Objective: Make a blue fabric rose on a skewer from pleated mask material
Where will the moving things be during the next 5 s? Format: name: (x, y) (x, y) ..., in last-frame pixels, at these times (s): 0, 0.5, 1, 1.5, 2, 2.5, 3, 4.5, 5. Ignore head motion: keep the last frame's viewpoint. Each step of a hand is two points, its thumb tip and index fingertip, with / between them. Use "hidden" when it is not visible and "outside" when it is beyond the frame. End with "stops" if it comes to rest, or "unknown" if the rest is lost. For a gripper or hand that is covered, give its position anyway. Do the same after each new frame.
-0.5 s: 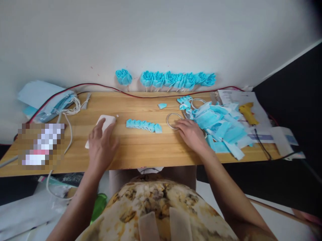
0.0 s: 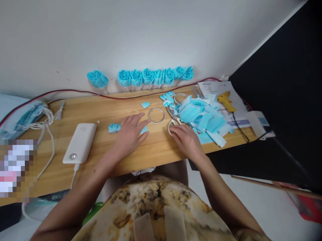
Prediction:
short strip of blue petals: (168, 98) (168, 98) (168, 98) (168, 98) (168, 98) (168, 98) (168, 98) hidden (156, 97)
white-handled scissors: (174, 122) (174, 122) (177, 121) (180, 117) (190, 127) (223, 99) stops
left hand: (145, 130)/(150, 122) (157, 130)/(160, 127) (157, 132)/(159, 130) (145, 118)/(150, 114) (135, 110)/(138, 108) (135, 112)/(138, 110) (143, 98)/(143, 104) (144, 98)/(147, 94) (136, 99)/(139, 96)
right hand: (173, 133)/(167, 129) (177, 130)/(175, 122) (178, 126)/(177, 120) (183, 124)/(185, 118) (193, 132)/(195, 126) (221, 103)/(219, 99) (177, 95)/(171, 93) unknown

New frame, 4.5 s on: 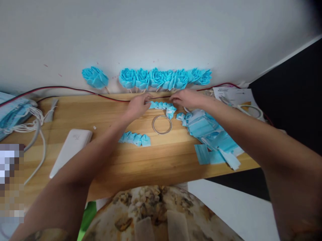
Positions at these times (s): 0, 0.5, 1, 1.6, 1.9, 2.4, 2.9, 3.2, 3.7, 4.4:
short strip of blue petals: hidden (162, 102) (164, 108) (150, 133) (151, 141) (166, 154) (169, 158) stops
left hand: (149, 103)/(152, 97) (139, 106)/(143, 102) (153, 119)/(155, 113) (149, 128)/(147, 133) (151, 132)/(148, 138) (138, 146)/(140, 148) (131, 151)/(134, 150) (132, 149)/(134, 149) (131, 150)/(135, 151) (139, 146)/(138, 146)

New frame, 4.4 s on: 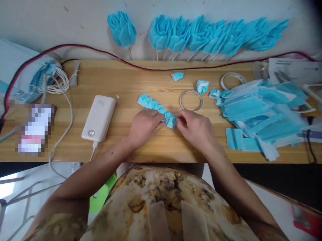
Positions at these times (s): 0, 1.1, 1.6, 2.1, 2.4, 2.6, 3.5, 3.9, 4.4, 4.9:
left hand: (163, 121)/(161, 122) (169, 113)/(168, 116) (162, 128)/(162, 130) (161, 130)/(162, 129) (163, 131)/(162, 131) (163, 132)/(163, 131) (158, 129)/(165, 127) (161, 129)/(166, 125) (162, 131)/(167, 129) (163, 130)/(164, 130)
right hand: (178, 119)/(177, 121) (178, 125)/(178, 123) (172, 130)/(173, 132) (174, 127)/(173, 130) (171, 126)/(170, 128) (171, 126)/(169, 130) (184, 124)/(178, 122) (170, 130)/(170, 129) (171, 126)/(171, 129) (175, 124)/(173, 125)

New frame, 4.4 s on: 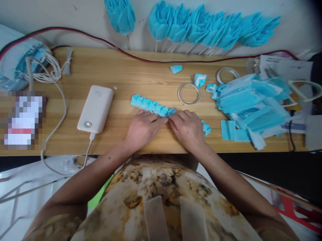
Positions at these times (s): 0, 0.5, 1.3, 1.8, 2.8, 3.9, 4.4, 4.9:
short strip of blue petals: (201, 125) (201, 125) (201, 125) (201, 125) (201, 125) (191, 130) (187, 130) (180, 128)
left hand: (162, 122)/(166, 121) (162, 122)/(162, 122) (159, 124)/(161, 126) (159, 121)/(162, 121) (154, 121)/(162, 118) (165, 125)/(166, 124) stops
right hand: (170, 118)/(170, 121) (174, 117)/(172, 117) (168, 122)/(164, 119) (171, 126)/(164, 122) (225, 119)/(212, 112) (188, 121)/(190, 119) (183, 120)/(183, 118) (175, 117)/(174, 117)

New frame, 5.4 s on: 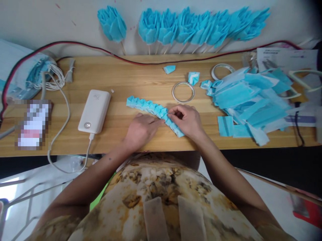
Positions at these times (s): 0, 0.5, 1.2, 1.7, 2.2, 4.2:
long strip of blue petals: (147, 106) (148, 106) (148, 105) (147, 105) (137, 106) (137, 106)
short strip of blue petals: (174, 125) (173, 126) (175, 126) (173, 126) (170, 115) (170, 115)
left hand: (158, 124)/(163, 122) (158, 124)/(162, 122) (157, 124)/(163, 122) (158, 122)/(162, 121) (156, 124)/(162, 121) (208, 125)/(210, 118)
right hand: (168, 114)/(168, 115) (177, 116)/(165, 117) (181, 114)/(169, 116) (176, 114)/(165, 117) (181, 126)/(176, 113) (231, 95)/(225, 87)

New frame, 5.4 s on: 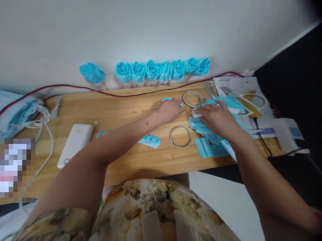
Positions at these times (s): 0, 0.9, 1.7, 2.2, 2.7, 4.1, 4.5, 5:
folded blue and white petal: (181, 104) (116, 103) (114, 107) (111, 107) (112, 104) hidden (118, 116) (118, 116)
small bunch of blue petals: hidden (164, 100) (136, 101) (120, 106) (119, 101) (142, 100) (136, 102) (145, 98)
left hand: (177, 110)/(181, 110) (116, 104)/(116, 100) (120, 97)/(124, 94) (111, 109)/(110, 108) (109, 98)/(112, 101) (130, 103)/(134, 101) (121, 101)/(125, 98) (116, 159)/(123, 156)
right hand: (202, 116)/(195, 113) (166, 102)/(166, 100) (145, 97)/(137, 99) (121, 108)/(119, 105) (121, 100)/(120, 101) (148, 102)/(144, 97) (138, 106)/(140, 109) (159, 98)/(160, 100)

